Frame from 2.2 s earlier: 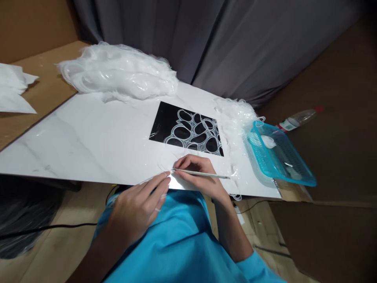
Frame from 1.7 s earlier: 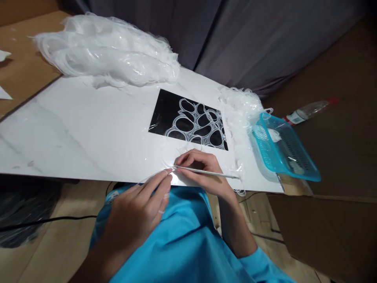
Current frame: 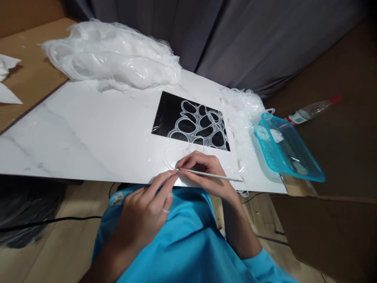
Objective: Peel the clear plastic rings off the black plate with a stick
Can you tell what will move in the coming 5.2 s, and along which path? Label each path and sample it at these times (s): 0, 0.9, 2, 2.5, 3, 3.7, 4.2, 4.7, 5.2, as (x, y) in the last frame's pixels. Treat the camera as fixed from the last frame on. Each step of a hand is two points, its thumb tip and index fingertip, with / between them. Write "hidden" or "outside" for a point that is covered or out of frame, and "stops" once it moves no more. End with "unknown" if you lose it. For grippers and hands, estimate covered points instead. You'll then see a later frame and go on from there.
white pen-like stick: (210, 175) (210, 164) (238, 206) (244, 212) (247, 216) (258, 198) (233, 178) stops
bunch of clear plastic rings: (166, 210) (166, 205) (176, 216) (183, 213) (175, 217) (164, 212) (179, 214) (180, 219) (180, 221)
left hand: (166, 189)/(178, 175) (166, 188)/(178, 173) (185, 199)/(190, 189) (185, 192)/(199, 185) (185, 194)/(194, 183) (174, 180)/(170, 202) (192, 189)/(205, 176) (192, 190)/(203, 178) (191, 192)/(205, 180)
right hand: (180, 173)/(183, 174) (196, 144)/(191, 149) (207, 187)/(209, 195) (210, 198)/(213, 203) (209, 205)/(215, 211) (219, 184)/(222, 188) (205, 172)/(207, 174) (206, 174)/(207, 176) (205, 176)/(207, 179)

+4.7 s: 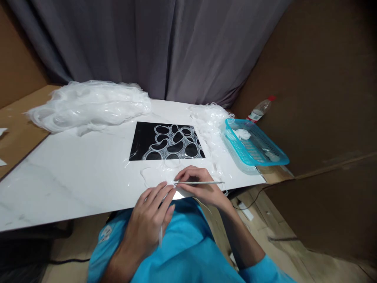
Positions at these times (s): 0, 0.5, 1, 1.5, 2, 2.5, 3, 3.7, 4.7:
white pen-like stick: (200, 182) (200, 184) (199, 188) (203, 177) (233, 144) (200, 183) (200, 185) (212, 167) (195, 184)
right hand: (178, 184)/(181, 186) (177, 186)/(181, 189) (176, 188)/(180, 190) (189, 162)/(187, 166) (220, 138)/(222, 141) (176, 188)/(181, 191) (177, 189)/(182, 193) (199, 154)/(196, 159) (165, 204)/(170, 199)

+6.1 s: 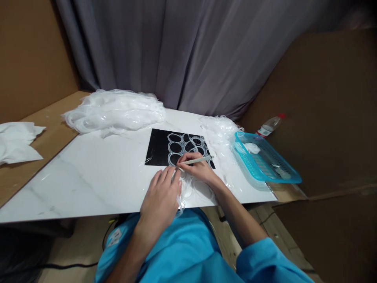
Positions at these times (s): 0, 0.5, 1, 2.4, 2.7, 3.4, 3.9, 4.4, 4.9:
white pen-like stick: (195, 160) (187, 175) (237, 139) (248, 177) (233, 151) (226, 153) (219, 158) (234, 153) (234, 154)
bunch of clear plastic rings: (180, 206) (179, 206) (178, 209) hidden (201, 194) (208, 202) stops
right hand: (177, 164)/(180, 167) (179, 166)/(178, 169) (227, 132)/(225, 135) (229, 169)/(227, 170) (217, 153)/(217, 154) (212, 154)/(215, 157) (211, 156)/(210, 157) (221, 149)/(221, 153) (221, 148)/(223, 154)

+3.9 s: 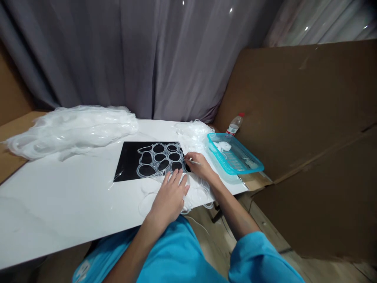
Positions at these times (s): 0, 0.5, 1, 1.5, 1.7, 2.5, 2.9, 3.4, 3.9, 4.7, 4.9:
white pen-like stick: (193, 161) (206, 154) (206, 155) (208, 154) (205, 155) (212, 153) (212, 152) (213, 152) (213, 153) (195, 139) (195, 137)
clear plastic ring lattice sheet: (164, 164) (164, 164) (164, 164) (164, 164) (164, 164) (166, 164) (166, 164) (167, 165) (166, 165) (176, 171) (174, 171)
bunch of clear plastic rings: (185, 207) (184, 208) (184, 209) (184, 209) (184, 209) (184, 209) (184, 209) (184, 210) (183, 210) (164, 158) (158, 158)
left hand: (186, 186)/(188, 175) (185, 187)/(188, 176) (185, 188)/(188, 177) (185, 188)/(189, 177) (185, 188)/(189, 177) (186, 188)/(188, 177) (185, 188)/(188, 177) (186, 188)/(189, 177) (186, 188)/(189, 177) (176, 140)/(177, 147) (172, 140)/(173, 148)
right hand: (186, 160)/(185, 161) (194, 152)/(195, 156) (194, 151)/(197, 156) (196, 150)/(198, 155) (193, 153)/(195, 156) (200, 148)/(201, 152) (201, 149)/(202, 151) (202, 149)/(203, 151) (200, 149)/(201, 151) (186, 138)/(185, 141) (185, 137)/(186, 139)

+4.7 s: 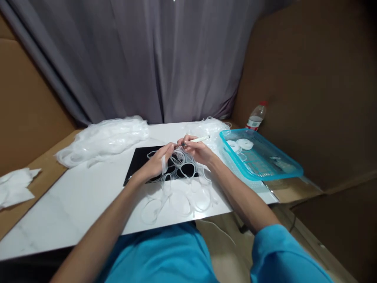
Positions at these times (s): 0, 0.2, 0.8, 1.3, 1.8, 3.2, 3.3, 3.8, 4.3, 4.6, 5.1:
white pen-like stick: (196, 141) (197, 139) (192, 143) (192, 144) (193, 143) (196, 141) (196, 141) (193, 143) (183, 149) (187, 147) (187, 147)
clear plastic ring lattice sheet: (178, 176) (177, 176) (173, 179) (174, 180) stops
bunch of clear plastic rings: (164, 164) (159, 163) (156, 164) (155, 164) (154, 163) (156, 167) (156, 167) (158, 168) stops
left hand: (174, 144)/(178, 150) (171, 144)/(176, 152) (168, 150)/(169, 157) (169, 151)/(169, 157) (171, 153)/(171, 155) (173, 159)/(174, 161) (173, 159)/(173, 162) (174, 160)/(174, 161) (172, 157)/(170, 158) stops
right hand: (184, 141)/(186, 144) (186, 139)/(188, 141) (181, 146)/(184, 148) (180, 151)/(184, 151) (181, 149)/(186, 150) (182, 147)/(187, 149) (182, 147)/(187, 149) (181, 148)/(185, 149) (170, 152)/(175, 154) stops

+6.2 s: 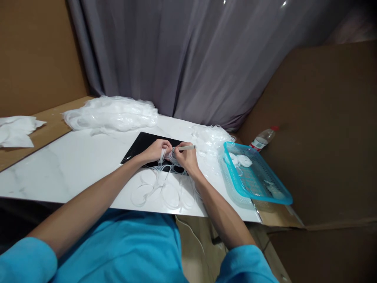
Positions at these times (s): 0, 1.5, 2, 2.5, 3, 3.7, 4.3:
white pen-like stick: (184, 148) (191, 147) (212, 143) (210, 141) (198, 143) (202, 143) (194, 146)
bunch of clear plastic rings: (163, 156) (163, 151) (158, 145) (158, 146) (162, 156) (159, 151) (164, 156)
left hand: (177, 151)/(172, 151) (172, 143)/(169, 145) (167, 134)/(166, 137) (170, 133)/(169, 139) (180, 144)/(180, 152) (175, 139)/(175, 145) (180, 152)/(181, 145)
right hand: (176, 148)/(175, 151) (180, 146)/(178, 149) (209, 140)/(207, 142) (198, 137)/(197, 141) (186, 143)/(188, 147) (188, 139)/(189, 141) (181, 145)/(181, 149)

